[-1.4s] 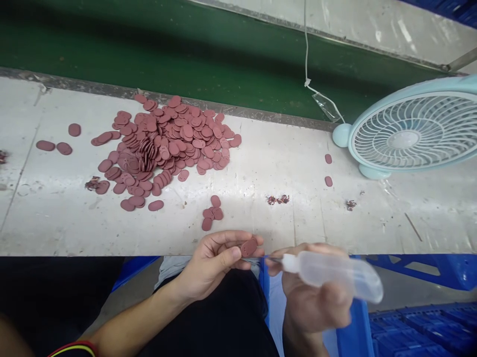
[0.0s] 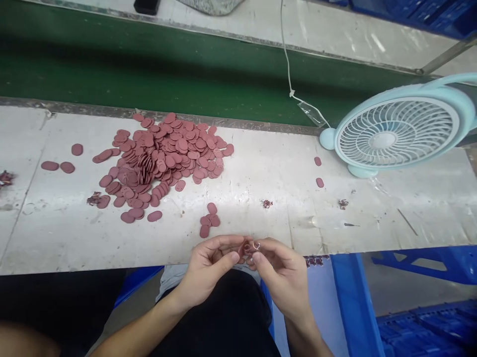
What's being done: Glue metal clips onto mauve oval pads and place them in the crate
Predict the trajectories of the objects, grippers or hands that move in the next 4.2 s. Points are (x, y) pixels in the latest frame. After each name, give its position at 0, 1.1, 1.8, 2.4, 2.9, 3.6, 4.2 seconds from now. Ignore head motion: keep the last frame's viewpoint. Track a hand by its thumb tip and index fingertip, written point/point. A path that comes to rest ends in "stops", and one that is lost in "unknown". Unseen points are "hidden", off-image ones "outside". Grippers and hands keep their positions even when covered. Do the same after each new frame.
mauve oval pad: (245, 249) (248, 252) (301, 260) (337, 270) (332, 264) (332, 260) hidden
mauve oval pad: (205, 220) (205, 220) hidden hidden (224, 252) (229, 251) (243, 248)
small metal clip: (253, 248) (254, 251) (308, 259) (338, 270) (332, 264) (332, 260) hidden
left hand: (238, 252)/(243, 239) (243, 254)/(245, 261) (222, 232)/(223, 221) (225, 231)/(225, 227) (224, 249)/(226, 242) (223, 248)/(234, 237) (238, 251)/(245, 238)
right hand: (253, 255)/(250, 248) (253, 256)/(251, 252) (311, 263)/(311, 258) (341, 265)/(340, 266) (331, 260)/(334, 259) (366, 261)/(357, 260) (338, 223)/(321, 217)

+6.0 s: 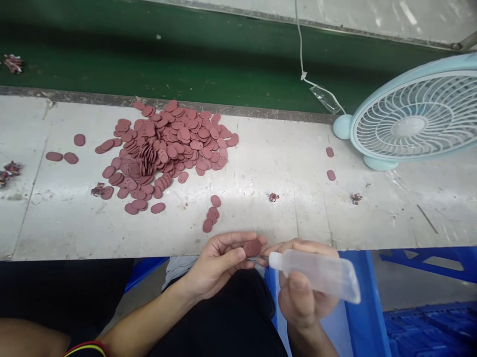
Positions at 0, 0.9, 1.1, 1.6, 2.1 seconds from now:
clear glue bottle: (317, 273) (329, 208) stops
mauve oval pad: (252, 248) (234, 236) (234, 236) (242, 241) (244, 246)
small metal clip: (273, 197) (273, 197) (275, 197) (257, 245) (251, 245)
left hand: (248, 250)/(256, 235) (228, 238)/(237, 226) (228, 237)/(237, 225) (238, 250)/(243, 230) (240, 255)/(239, 243)
right hand: (294, 270)/(301, 247) (272, 201)/(275, 189) (270, 196)/(272, 196) (256, 252)/(253, 239) (250, 253)/(243, 241)

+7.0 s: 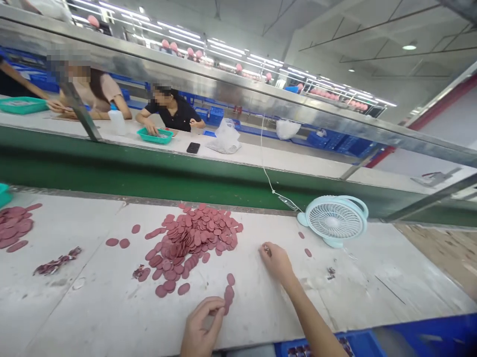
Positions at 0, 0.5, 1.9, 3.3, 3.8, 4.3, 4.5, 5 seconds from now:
clear glue bottle: hidden (319, 283) (312, 295) (308, 329) (316, 314) (322, 301) (324, 297) (327, 296)
mauve oval pad: hidden (226, 310) (245, 302) (270, 319) (270, 321) (270, 322) (268, 321) (256, 314)
bunch of metal clips: (267, 250) (268, 264) (284, 283) stops
left hand: (223, 308)/(226, 309) (220, 309)/(222, 305) (243, 295)/(244, 290) (270, 325)/(268, 314) (270, 327)/(268, 316) (269, 329)/(267, 317) (266, 326)/(265, 316) (252, 316)/(252, 308)
right hand: (263, 248)/(263, 248) (264, 271)/(270, 254) (320, 291)/(305, 287) (291, 333)/(291, 308) unknown

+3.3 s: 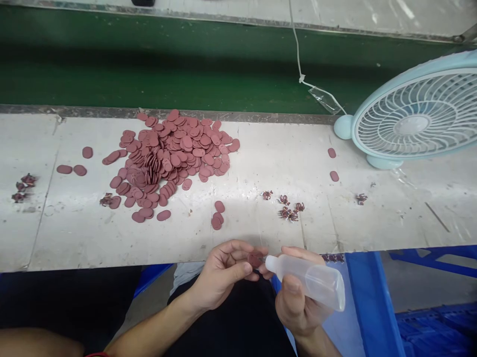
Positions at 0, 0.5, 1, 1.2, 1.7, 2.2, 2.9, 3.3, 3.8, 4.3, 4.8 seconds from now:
clear glue bottle: (309, 279) (327, 256) (341, 239) (345, 233) (347, 227) stops
mauve oval pad: (256, 259) (255, 261) (254, 262) (250, 262) (240, 248) (232, 245) (245, 254) (247, 255) (245, 256) (246, 255) (331, 274)
small metal clip: (267, 195) (267, 195) (267, 195) (267, 195) (267, 195) (264, 205) (252, 252) (252, 253) (250, 253) (250, 251) (333, 277)
left hand: (253, 265)/(254, 252) (253, 268)/(253, 254) (252, 269)/(251, 256) (247, 267)/(248, 255) (234, 251)/(236, 242) (227, 247)/(229, 239) (241, 261)/(238, 251) (243, 262)/(241, 263) (243, 262)/(242, 265) (240, 261)/(242, 260) (218, 226)/(214, 223)

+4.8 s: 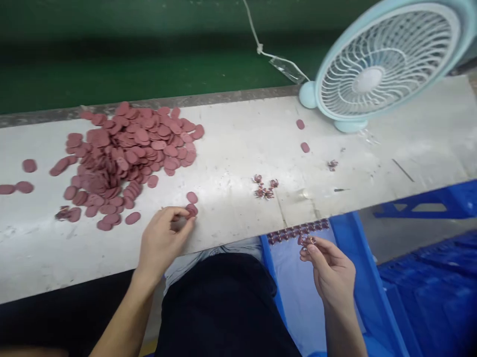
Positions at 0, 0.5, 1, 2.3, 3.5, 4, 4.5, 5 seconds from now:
clear glue bottle: (315, 193) (315, 193) (315, 193) (325, 192) hidden (283, 267) (280, 268) (319, 191)
mauve oval pad: (304, 241) (276, 254) (275, 252) (288, 257) hidden hidden hidden hidden
mauve oval pad: (187, 215) hidden hidden (220, 240) (234, 250) (232, 251) (230, 250) (222, 244)
small metal clip: (309, 243) (277, 255) (276, 253) (288, 257) hidden hidden hidden hidden
left hand: (192, 218)/(189, 215) (197, 227)/(188, 222) (200, 231)/(189, 227) (216, 240)/(224, 228) (231, 254)/(242, 238) (229, 254)/(241, 238) (227, 255)/(238, 237) (220, 246)/(227, 231)
right hand: (308, 247)/(309, 239) (279, 257)/(277, 253) (275, 252)/(276, 249) (345, 183)/(332, 180) unknown

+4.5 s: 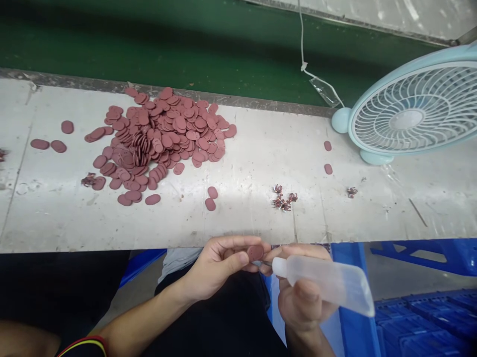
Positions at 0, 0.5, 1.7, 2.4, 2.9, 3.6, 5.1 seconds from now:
clear glue bottle: (325, 281) (338, 214) stops
mauve oval pad: (255, 252) (246, 244) (250, 251) (250, 252) (253, 249) (255, 251) (269, 273)
small metal clip: (286, 205) (286, 205) (260, 253) (256, 251) (258, 247) (259, 249) (269, 274)
left hand: (249, 256)/(261, 241) (241, 246)/(251, 232) (246, 261)/(250, 244) (247, 261)/(246, 260) (249, 256)/(248, 260) (249, 257)/(249, 262) unknown
right hand: (299, 277)/(287, 249) (356, 220)/(344, 209) (259, 262)/(257, 249) (256, 261)/(254, 251) (260, 257)/(256, 246) (261, 260)/(257, 248) (267, 272)/(266, 271)

